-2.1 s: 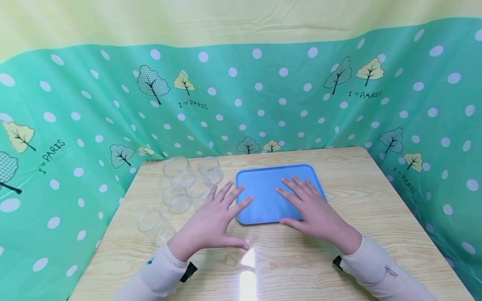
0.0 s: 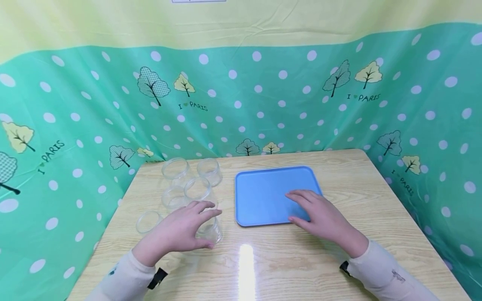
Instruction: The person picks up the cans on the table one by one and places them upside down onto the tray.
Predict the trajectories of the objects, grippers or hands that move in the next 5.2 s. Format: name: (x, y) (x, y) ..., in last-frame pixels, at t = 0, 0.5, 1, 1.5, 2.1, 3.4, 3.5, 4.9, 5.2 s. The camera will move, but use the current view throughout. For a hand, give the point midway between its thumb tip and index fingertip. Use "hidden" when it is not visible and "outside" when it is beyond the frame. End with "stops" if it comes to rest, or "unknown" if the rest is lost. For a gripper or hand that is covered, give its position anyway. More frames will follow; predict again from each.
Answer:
clear plastic can: (209, 229) (209, 229) (209, 229) (210, 228) (217, 221) (240, 197) (244, 198) (259, 196) (260, 196)
left hand: (214, 230) (211, 232) (207, 231) (206, 230) (211, 222) (228, 200) (231, 201) (242, 200) (243, 200)

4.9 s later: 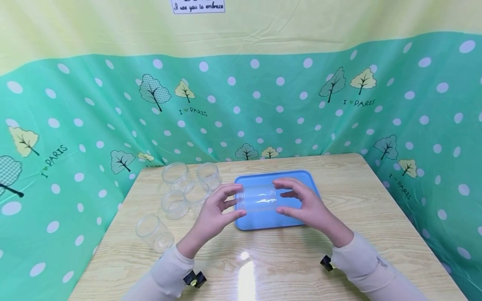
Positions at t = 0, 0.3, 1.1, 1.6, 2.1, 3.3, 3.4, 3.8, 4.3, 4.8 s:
clear plastic can: (257, 198) (258, 198) (260, 199) (261, 199) (266, 198) (289, 171) (291, 170) (295, 165) (298, 166) (301, 171)
left hand: (241, 202) (242, 202) (244, 202) (244, 204) (240, 206) (243, 221) (242, 222) (241, 226) (241, 227) (244, 228)
right hand: (273, 197) (272, 199) (272, 199) (274, 200) (280, 197) (297, 168) (298, 166) (298, 161) (298, 160) (299, 165)

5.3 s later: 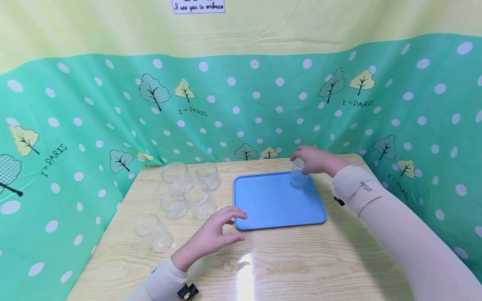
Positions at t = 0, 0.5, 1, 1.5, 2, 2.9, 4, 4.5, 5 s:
left hand: (243, 230) (244, 231) (244, 231) (244, 231) (244, 231) (241, 230) (237, 231) (233, 231) (210, 224)
right hand: (296, 167) (297, 168) (297, 169) (296, 169) (295, 170) (286, 165) (285, 195) (281, 205) (279, 208)

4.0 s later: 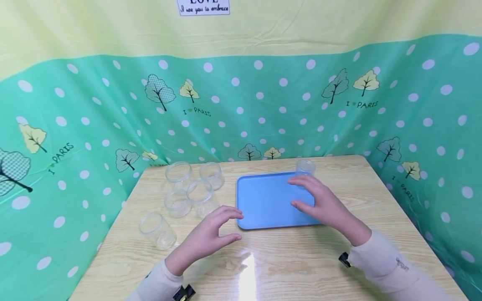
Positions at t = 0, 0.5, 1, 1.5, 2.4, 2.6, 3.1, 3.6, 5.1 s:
clear plastic can: (158, 231) (158, 231) (158, 231) (158, 231) (158, 231) (160, 231) (162, 231) (174, 235) (229, 205)
left hand: (239, 229) (236, 229) (213, 222) (181, 214) (158, 225) (158, 226) (158, 227) (168, 232) (207, 205)
right hand: (287, 195) (284, 205) (282, 208) (281, 208) (281, 210) (281, 210) (282, 210) (282, 210) (288, 203)

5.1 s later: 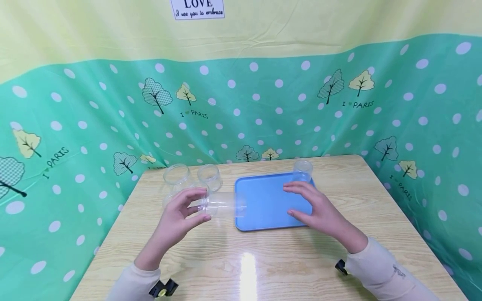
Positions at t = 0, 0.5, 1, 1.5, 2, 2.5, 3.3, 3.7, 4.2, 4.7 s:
clear plastic can: (223, 205) (237, 201) (248, 201) (253, 202) (253, 201) (254, 202) (261, 200) (274, 189) (293, 181) (305, 185)
left hand: (204, 207) (216, 202) (226, 202) (232, 203) (233, 203) (233, 203) (228, 209) stops
right hand: (284, 203) (282, 200) (276, 203) (273, 205) (270, 206) (271, 207) (279, 204) (291, 192) (303, 178) (307, 181)

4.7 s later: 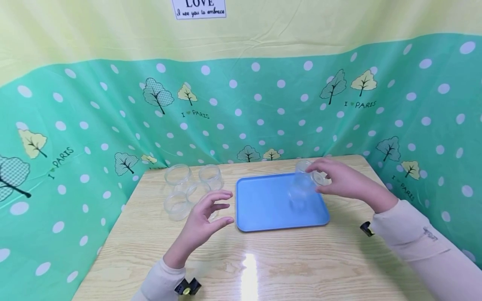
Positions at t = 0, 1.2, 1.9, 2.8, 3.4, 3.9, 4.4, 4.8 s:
clear plastic can: (307, 186) (311, 196) (311, 196) (315, 192) stops
left hand: (229, 211) (228, 210) (228, 212) (230, 214) (235, 218) (235, 218) (234, 215) (216, 202)
right hand: (309, 182) (308, 191) (307, 191) (291, 187) (282, 194) (278, 204) stops

